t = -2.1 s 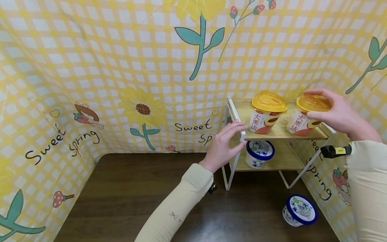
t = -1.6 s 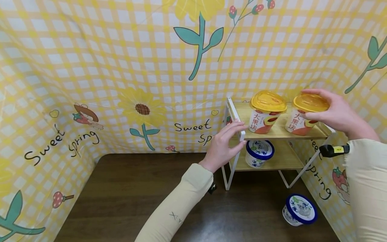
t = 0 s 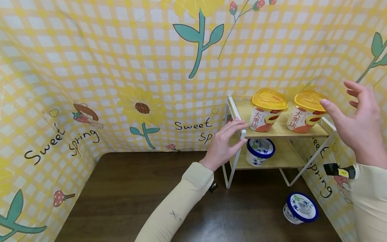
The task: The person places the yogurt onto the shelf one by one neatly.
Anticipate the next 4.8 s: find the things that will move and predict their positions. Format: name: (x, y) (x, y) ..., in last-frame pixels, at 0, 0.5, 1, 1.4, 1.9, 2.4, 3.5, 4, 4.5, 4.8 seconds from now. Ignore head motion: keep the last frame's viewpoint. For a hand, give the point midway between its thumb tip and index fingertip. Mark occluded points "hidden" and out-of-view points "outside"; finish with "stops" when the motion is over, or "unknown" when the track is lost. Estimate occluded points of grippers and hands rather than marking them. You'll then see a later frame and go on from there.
right hand: (326, 91) (329, 99) (321, 115) (318, 127) (319, 138) (321, 145) (324, 163) (320, 168) (315, 175) (311, 179)

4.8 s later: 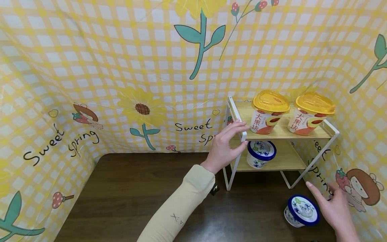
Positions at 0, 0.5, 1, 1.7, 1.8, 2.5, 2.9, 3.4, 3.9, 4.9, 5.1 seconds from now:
blue-lidded white yogurt tub: (301, 211) (301, 211) (301, 211) (300, 211) (300, 211) (300, 211) (300, 211) (300, 210) (301, 207) (300, 202) (300, 202)
right hand: (312, 181) (305, 189) (299, 195) (293, 201) (293, 202) (291, 204) (291, 204) (294, 206) (297, 202) (296, 194) (295, 194)

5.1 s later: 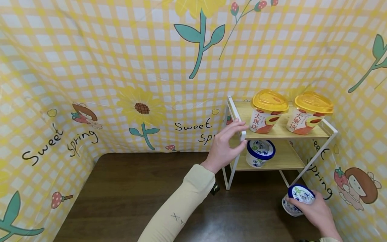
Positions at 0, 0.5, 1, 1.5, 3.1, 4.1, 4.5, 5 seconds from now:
blue-lidded white yogurt tub: (299, 200) (298, 197) (297, 192) (299, 185) (301, 171) (301, 164) (300, 161) (299, 158)
right hand: (294, 193) (293, 191) (291, 186) (294, 181) (298, 166) (298, 159) (297, 157) (295, 154)

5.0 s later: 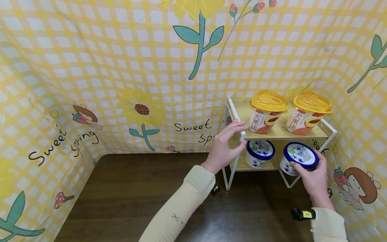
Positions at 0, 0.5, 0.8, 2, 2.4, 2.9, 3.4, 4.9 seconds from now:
blue-lidded white yogurt tub: (299, 159) (295, 155) (294, 155) (288, 149) stops
right hand: (295, 154) (292, 152) (290, 150) (287, 143) (283, 140) (282, 141) (281, 142) (288, 144)

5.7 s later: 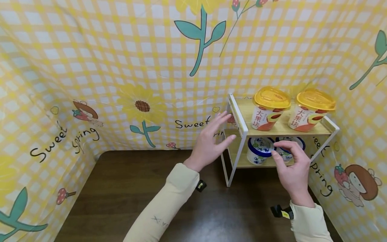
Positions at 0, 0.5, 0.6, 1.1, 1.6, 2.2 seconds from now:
left hand: (225, 126) (189, 124) (183, 124) (166, 125) (159, 124) unknown
right hand: (266, 147) (235, 149) (228, 149) (207, 138) (193, 128) unknown

